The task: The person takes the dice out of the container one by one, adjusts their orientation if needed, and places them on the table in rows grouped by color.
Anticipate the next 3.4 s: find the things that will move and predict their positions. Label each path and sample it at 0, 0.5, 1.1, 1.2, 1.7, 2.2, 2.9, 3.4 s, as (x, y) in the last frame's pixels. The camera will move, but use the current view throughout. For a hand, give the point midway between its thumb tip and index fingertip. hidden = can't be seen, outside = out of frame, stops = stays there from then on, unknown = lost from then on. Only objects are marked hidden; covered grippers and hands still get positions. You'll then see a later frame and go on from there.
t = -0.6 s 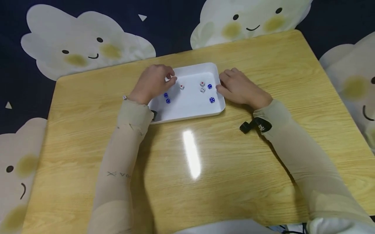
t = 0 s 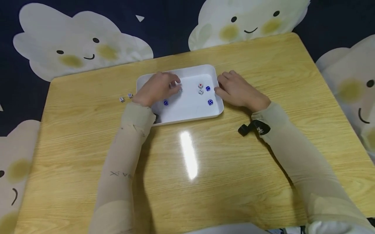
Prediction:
white die with red and blue pips: (179, 88) (179, 88) (175, 87) (174, 87) (164, 85) (155, 85) (142, 89) (134, 91)
left hand: (181, 86) (181, 90) (179, 89) (178, 89) (168, 87) (158, 86) (145, 91) (138, 92)

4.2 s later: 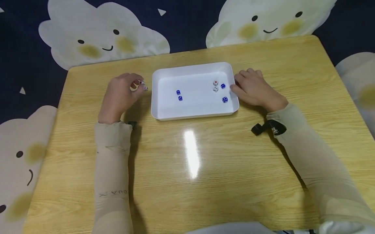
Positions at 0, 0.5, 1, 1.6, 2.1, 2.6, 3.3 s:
white die with red and blue pips: (142, 83) (136, 85) (135, 85) (134, 86) (131, 89) (130, 91) (130, 94)
left hand: (143, 84) (137, 85) (135, 85) (134, 86) (133, 89) (133, 92) (133, 94)

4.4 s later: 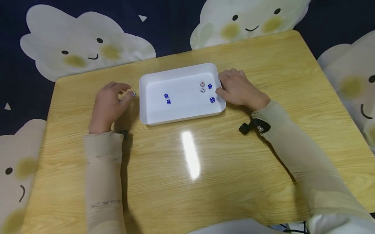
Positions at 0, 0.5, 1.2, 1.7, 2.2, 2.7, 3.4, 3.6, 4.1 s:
left hand: (132, 90) (152, 85) (182, 85) (192, 85) (201, 89) (205, 89) (205, 91) (204, 91) (203, 93)

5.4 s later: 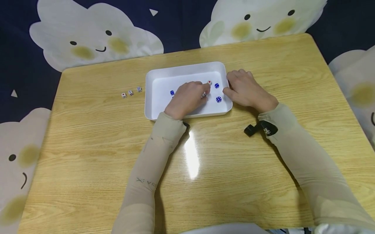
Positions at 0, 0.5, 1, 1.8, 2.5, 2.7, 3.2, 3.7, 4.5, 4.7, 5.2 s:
white die with red and blue pips: (204, 94) (203, 94) (202, 92) (198, 87) (197, 88) (194, 89) (189, 91) (183, 88) (169, 82) (167, 80) (157, 78)
left hand: (208, 95) (208, 95) (206, 94) (202, 88) (200, 88) (197, 90) (193, 91) (186, 89) (172, 83) (169, 81) (160, 79)

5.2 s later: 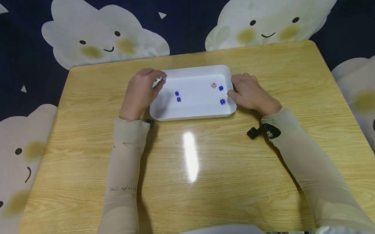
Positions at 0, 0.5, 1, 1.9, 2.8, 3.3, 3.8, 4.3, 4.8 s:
white die with red and blue pips: (163, 79) (156, 77) (149, 76) (136, 76) (125, 82) (122, 87) (123, 91) stops
left hand: (166, 79) (158, 78) (150, 76) (139, 76) (129, 81) (124, 85) (127, 90) (126, 92) (126, 93)

